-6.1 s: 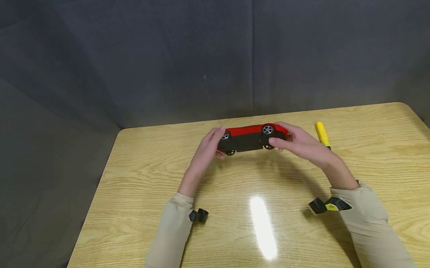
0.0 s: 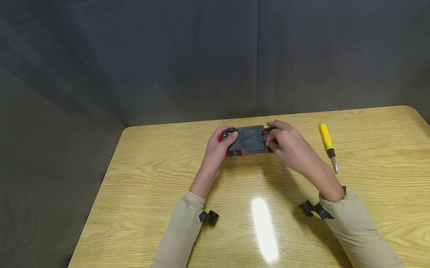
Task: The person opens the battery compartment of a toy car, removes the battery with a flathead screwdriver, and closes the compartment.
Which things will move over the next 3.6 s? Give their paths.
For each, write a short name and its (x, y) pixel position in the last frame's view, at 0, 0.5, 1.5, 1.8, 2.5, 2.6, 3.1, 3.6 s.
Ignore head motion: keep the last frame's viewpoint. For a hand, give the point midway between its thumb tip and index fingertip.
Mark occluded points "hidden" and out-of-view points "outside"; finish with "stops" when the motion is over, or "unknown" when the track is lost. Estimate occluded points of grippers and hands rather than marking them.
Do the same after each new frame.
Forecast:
black battery cover: (253, 140) (253, 141) (253, 138) (253, 140) (255, 140) (255, 140) (257, 140) (263, 135)
right hand: (267, 143) (267, 144) (262, 140) (259, 134) (258, 132) (258, 132) (260, 131) (268, 127)

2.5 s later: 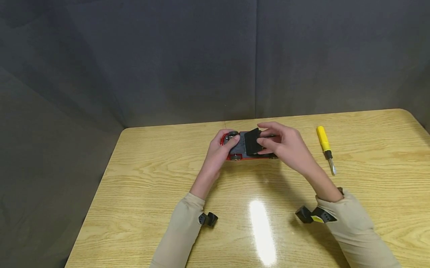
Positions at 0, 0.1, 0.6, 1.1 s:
black battery cover: (253, 141) (253, 142) (255, 141) (261, 137)
right hand: (256, 134) (256, 134) (258, 133) (266, 128)

